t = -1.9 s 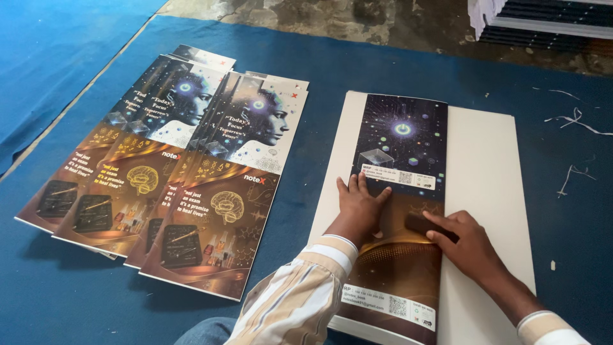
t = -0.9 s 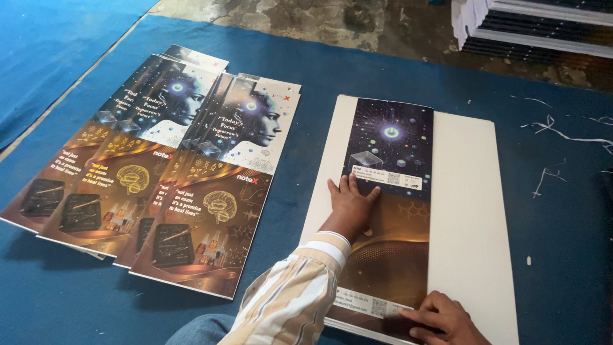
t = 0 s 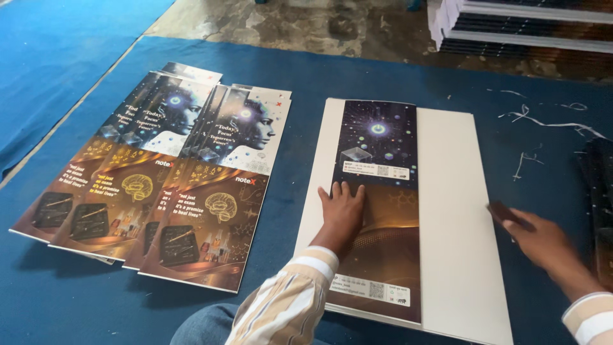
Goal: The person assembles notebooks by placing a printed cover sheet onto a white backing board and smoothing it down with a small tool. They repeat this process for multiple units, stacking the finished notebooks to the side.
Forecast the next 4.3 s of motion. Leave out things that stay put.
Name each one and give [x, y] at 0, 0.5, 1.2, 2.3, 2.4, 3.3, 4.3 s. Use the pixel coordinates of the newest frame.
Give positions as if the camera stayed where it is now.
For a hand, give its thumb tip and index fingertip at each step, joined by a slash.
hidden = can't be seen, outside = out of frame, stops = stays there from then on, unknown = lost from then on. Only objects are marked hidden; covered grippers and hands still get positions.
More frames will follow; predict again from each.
dark brown creasing tool: [508, 218] [524, 256] hidden hidden hidden hidden hidden
printed notebook cover sheet: [375, 201] [375, 200] [377, 199] [327, 167] [313, 153] [202, 181] [200, 176]
printed notebook cover sheet: [436, 206] [436, 206] [436, 206] [436, 206] [436, 206] [436, 206] [410, 207]
left hand: [357, 214]/[361, 184] [381, 221]/[374, 210] [428, 246]/[405, 212] [326, 147]/[318, 138] [288, 135]/[291, 130] [156, 191]/[148, 179] [319, 201]/[299, 194]
right hand: [507, 226]/[515, 215] [526, 264]/[563, 253] [500, 255]/[510, 236] [486, 253]/[500, 252] [486, 253]/[499, 254] [473, 257]/[503, 260] [498, 244]/[510, 241]

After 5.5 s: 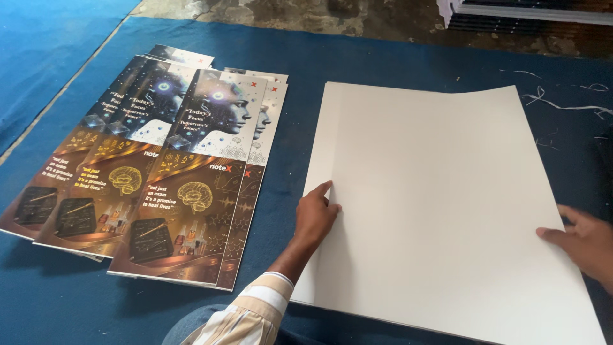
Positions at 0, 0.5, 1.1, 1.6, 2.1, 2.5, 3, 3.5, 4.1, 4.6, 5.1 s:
printed notebook cover sheet: [436, 201] [432, 199] [428, 196] [406, 188] [396, 187] [394, 187] [393, 188] stops
left hand: [338, 207]/[328, 181] [340, 208]/[332, 183] [338, 207]/[332, 182] [335, 208]/[329, 184] [335, 207]/[330, 185] [330, 206]/[330, 185] [326, 201]/[329, 189] [340, 200]/[329, 194] [335, 202]/[332, 194] [332, 201]/[334, 193] [337, 199]/[337, 197]
right hand: [541, 232]/[548, 216] [514, 216]/[533, 193] [428, 197]/[421, 175] [391, 204]/[430, 152] [383, 198]/[409, 155] [392, 197]/[415, 152] [386, 201]/[409, 156] [380, 203]/[402, 160] [376, 206]/[397, 164] stops

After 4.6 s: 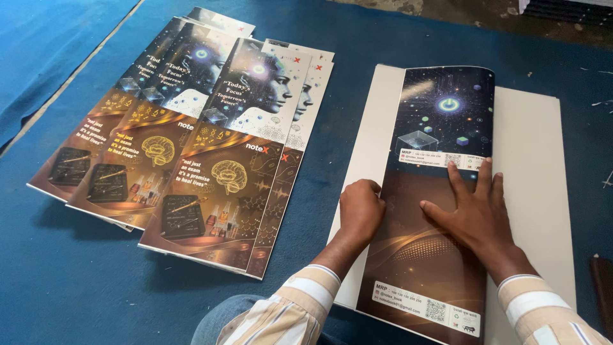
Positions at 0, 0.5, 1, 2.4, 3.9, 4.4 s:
dark brown creasing tool: [604, 289] [604, 289] [604, 289] hidden [469, 214] [481, 182]
left hand: [377, 198]/[379, 190] [383, 196]/[382, 194] [386, 202]/[389, 193] [416, 186]/[411, 184] [418, 232]/[428, 182] [418, 228]/[429, 179]
right hand: [423, 209]/[451, 165] [421, 208]/[450, 164] [418, 204]/[446, 166] [581, 264]/[588, 260] [465, 225]/[462, 200] [477, 198]/[478, 174]

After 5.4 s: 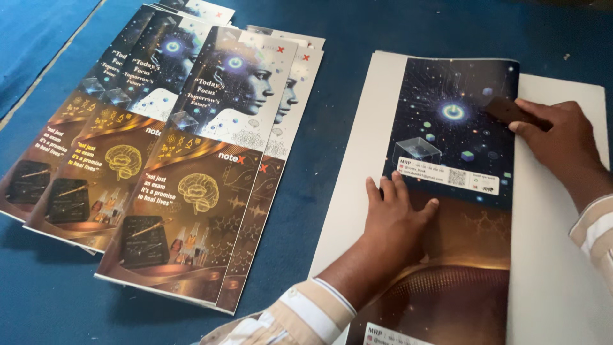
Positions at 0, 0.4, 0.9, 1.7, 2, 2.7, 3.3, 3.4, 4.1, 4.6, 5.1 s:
dark brown creasing tool: [513, 114] [516, 87] [518, 77] [516, 113] [512, 139] [502, 196] [496, 252] [493, 254] [483, 328] outside outside
left hand: [422, 259]/[437, 198] [420, 261]/[433, 198] [419, 257]/[431, 196] [424, 259]/[416, 181] [426, 257]/[417, 181] [425, 259]/[416, 181] [419, 256]/[420, 185] stops
right hand: [514, 128]/[523, 106] [515, 104]/[527, 83] [518, 92]/[536, 74] [509, 127]/[517, 105] [503, 149]/[508, 126] [494, 200]/[496, 173] [485, 249]/[485, 220] [484, 251]/[484, 223] [472, 320]/[468, 287] outside/[450, 340] outside

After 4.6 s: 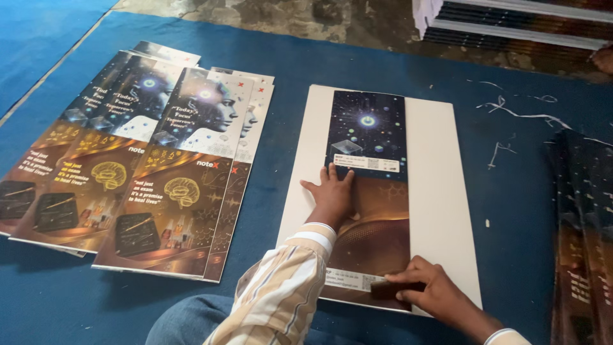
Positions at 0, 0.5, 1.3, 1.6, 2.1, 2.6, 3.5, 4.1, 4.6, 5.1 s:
dark brown creasing tool: [396, 289] [401, 298] [505, 264] [505, 285] [514, 303] stops
printed notebook cover sheet: [366, 192] [369, 189] [367, 191] [368, 192] [366, 188] [367, 179] [217, 166] [181, 166] stops
printed notebook cover sheet: [431, 194] [431, 194] [431, 194] [431, 194] [431, 194] [431, 194] [431, 194] [431, 194] [391, 189] [398, 194]
left hand: [356, 220]/[351, 169] [358, 219]/[352, 170] [401, 227]/[383, 215] [422, 254]/[388, 206] [412, 242]/[404, 214] [403, 215]/[403, 205] [166, 187]/[180, 158] [133, 197]/[130, 181] [207, 173]/[201, 159] [302, 187]/[294, 199]
right hand: [400, 299]/[384, 276] [410, 306]/[393, 287] [492, 247]/[506, 238] [498, 264]/[511, 265] [492, 252]/[510, 248] [495, 239]/[493, 236] [454, 238]/[479, 239] [452, 242]/[475, 246] [457, 233]/[485, 229] [485, 226]/[500, 222]

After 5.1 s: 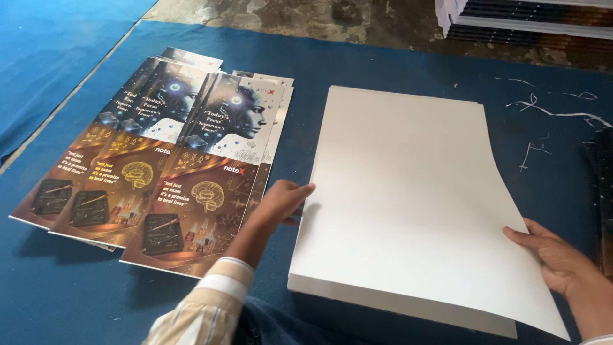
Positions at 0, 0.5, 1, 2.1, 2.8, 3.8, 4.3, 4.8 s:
printed notebook cover sheet: [410, 196] [417, 197] [425, 196] [425, 188] [399, 177] [380, 182] [375, 183] [374, 184]
left hand: [312, 188]/[305, 199] [328, 198]/[320, 205] [337, 200]/[328, 180] [335, 201]/[328, 178] [334, 200]/[329, 177] [331, 187]/[333, 185] [340, 193]/[332, 188] [336, 196]/[333, 195]
right hand: [504, 231]/[520, 228] [500, 236]/[519, 224] [524, 237]/[540, 225] [425, 196]/[427, 179] [406, 188]/[410, 157] [389, 189]/[408, 154] [379, 195]/[403, 157] [375, 197]/[397, 160]

